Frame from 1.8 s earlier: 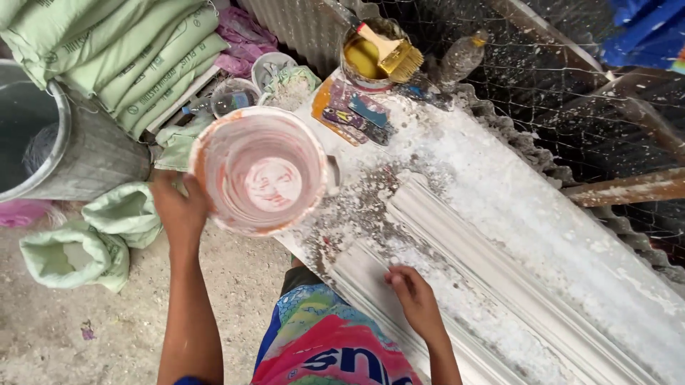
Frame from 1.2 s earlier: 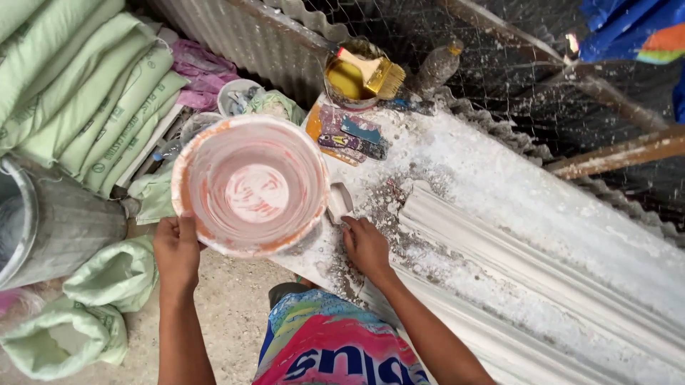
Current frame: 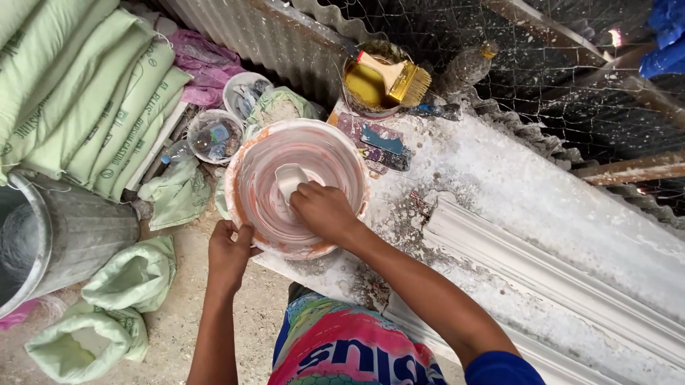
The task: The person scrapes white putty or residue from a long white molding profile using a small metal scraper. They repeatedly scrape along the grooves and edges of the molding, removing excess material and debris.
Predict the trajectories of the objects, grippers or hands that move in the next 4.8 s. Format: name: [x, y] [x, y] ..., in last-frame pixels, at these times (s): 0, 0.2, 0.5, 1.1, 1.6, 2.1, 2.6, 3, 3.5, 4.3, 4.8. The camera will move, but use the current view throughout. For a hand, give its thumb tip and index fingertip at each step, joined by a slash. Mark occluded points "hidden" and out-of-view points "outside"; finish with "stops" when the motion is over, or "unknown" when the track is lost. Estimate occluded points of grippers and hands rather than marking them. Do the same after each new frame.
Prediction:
plaster-coated orange bucket: [298, 189] [295, 191] [294, 188] [290, 167] [297, 172] [306, 164] [316, 170] [319, 166] stops
white plastic scoop: [290, 181] [281, 179] [289, 188] [294, 178] [295, 181] [301, 178] [311, 186] [315, 186] stops
metal scraper with purple handle: [382, 157] [382, 157] [382, 157] [382, 157] [379, 159] [397, 212] [394, 195] [395, 231] [356, 279] [260, 234] [243, 242]
left hand: [247, 225]/[244, 232] [243, 227]/[243, 234] [241, 217]/[232, 230] [244, 204]/[238, 212] [249, 210]/[242, 216] [263, 206]/[258, 209] [292, 224]/[287, 224] [309, 223]/[294, 222] [364, 286]/[351, 280] [268, 267]/[260, 242] [242, 243]/[233, 225]
right hand: [296, 205]/[302, 206] [288, 206]/[290, 209] [304, 209]/[301, 200] [366, 193]/[365, 183] [365, 184]/[365, 187] [409, 241]/[394, 212] [400, 215]/[385, 191] [410, 257]/[391, 235] [366, 320]/[369, 311] [362, 316]/[357, 304] [363, 306]/[357, 297]

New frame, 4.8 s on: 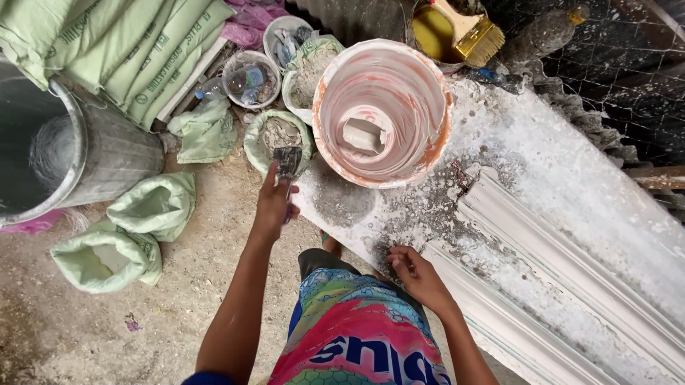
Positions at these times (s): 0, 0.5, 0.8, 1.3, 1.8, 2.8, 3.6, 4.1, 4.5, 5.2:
metal scraper with purple handle: [286, 178] [309, 200] [357, 243] [400, 286] [406, 280] [398, 281] [417, 266] [408, 270] [419, 270] [415, 246]
left hand: [284, 179]/[275, 161] [304, 207]/[308, 196] [354, 262]/[341, 242] [390, 304]/[388, 286] [388, 297]/[393, 282] [384, 297]/[386, 285] [404, 287]/[403, 268] [402, 286]/[390, 278] [407, 281]/[405, 267] [425, 247]/[412, 252]
right hand: [395, 261]/[388, 252] [415, 260]/[410, 249] [442, 257]/[434, 247] [441, 269]/[432, 260] [425, 259]/[417, 250] [420, 264]/[422, 264] [429, 261]/[430, 262] [435, 267]/[443, 246] [430, 266]/[433, 263] [430, 271]/[433, 269]

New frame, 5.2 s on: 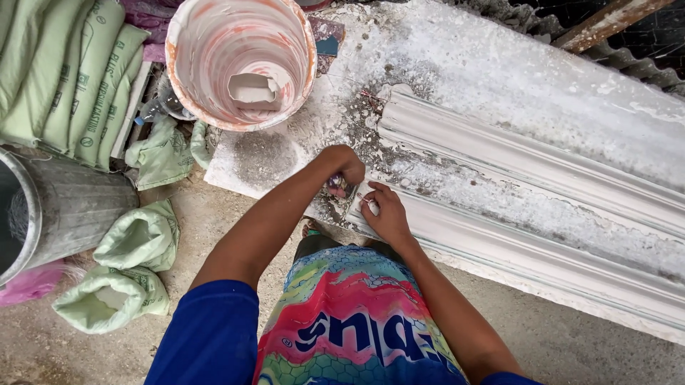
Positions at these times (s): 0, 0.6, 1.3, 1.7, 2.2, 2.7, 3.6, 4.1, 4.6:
metal scraper with purple handle: [339, 184] [266, 189] [251, 189] [322, 170] [372, 136] [373, 129] [364, 127] [373, 114] [381, 109]
left hand: [352, 183]/[343, 193] [258, 189]/[240, 175] [238, 176]/[245, 167] [320, 187]/[319, 178] [361, 161]/[362, 145] [364, 154]/[365, 142] [355, 150]/[354, 144] [358, 135]/[362, 125] [366, 126]/[364, 129]
right hand: [363, 204]/[367, 201] [362, 199]/[364, 189] [363, 193]/[365, 188] [393, 164]/[391, 158] [435, 143]/[432, 133] [398, 125]/[395, 108] [369, 100]/[375, 112] [393, 105]/[399, 113] [398, 104]/[400, 110]

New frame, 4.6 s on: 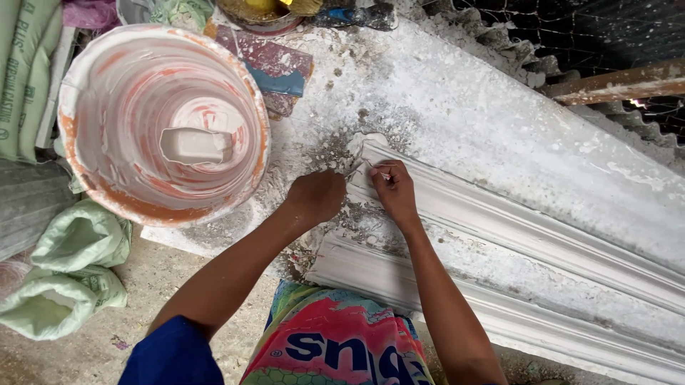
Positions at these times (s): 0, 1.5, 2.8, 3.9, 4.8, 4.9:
metal scraper with purple handle: [351, 171] [335, 164] [440, 180] [416, 164] [396, 158] [408, 147]
left hand: [332, 193]/[331, 190] [355, 159]/[350, 154] [414, 187]/[419, 173] [387, 174]/[391, 168] [367, 164]/[367, 147] [393, 169]/[372, 144]
right hand: [370, 168]/[372, 173] [371, 175]/[372, 175] [453, 195]/[445, 178] [437, 173]/[423, 161] [406, 169]/[398, 152] [409, 174]/[414, 155]

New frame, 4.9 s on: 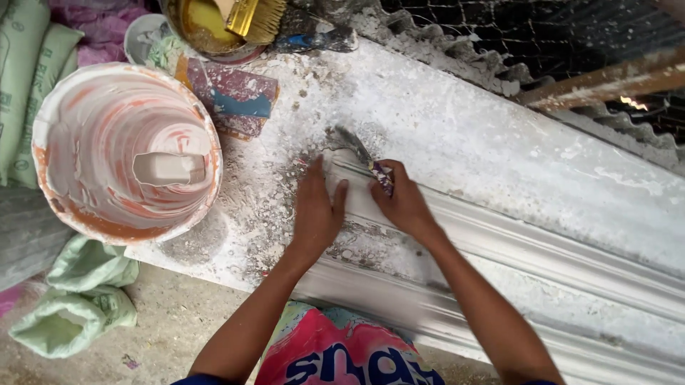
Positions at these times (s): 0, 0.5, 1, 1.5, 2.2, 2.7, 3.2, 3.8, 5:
metal scraper with purple handle: [367, 159] [358, 176] [356, 178] [395, 187] [541, 230] [553, 243] [608, 254] [652, 273] outside
left hand: [345, 181]/[327, 158] [361, 190]/[364, 180] [346, 177]/[357, 174] [379, 185]/[393, 183] [533, 227]/[536, 228] [539, 243]/[551, 241] [600, 252]/[604, 253] [643, 275]/[647, 275] outside
right hand: [369, 186]/[376, 167] [458, 265]/[483, 257] [503, 271]/[547, 288] [502, 266]/[549, 284] [493, 260]/[541, 277] [577, 314]/[610, 317] [642, 337]/[670, 339] outside outside

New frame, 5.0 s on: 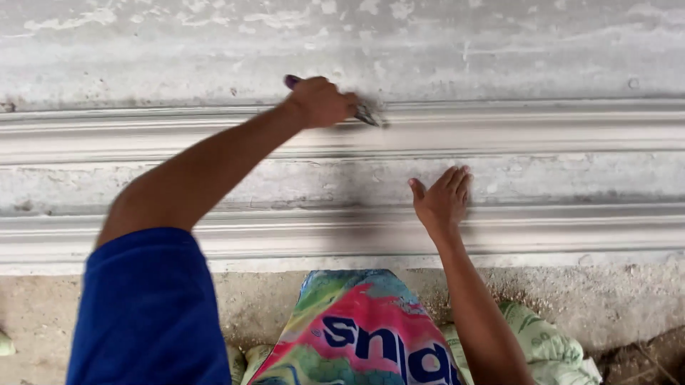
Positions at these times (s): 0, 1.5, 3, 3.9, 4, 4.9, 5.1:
metal scraper with purple handle: [345, 106] [558, 107] outside outside outside outside outside
left hand: [334, 108]/[347, 111] [555, 114]/[560, 110] outside outside outside outside outside
right hand: [411, 181]/[455, 170] [653, 165]/outside [654, 167]/outside [654, 166]/[684, 171] [659, 165]/outside [679, 258]/[651, 231] outside

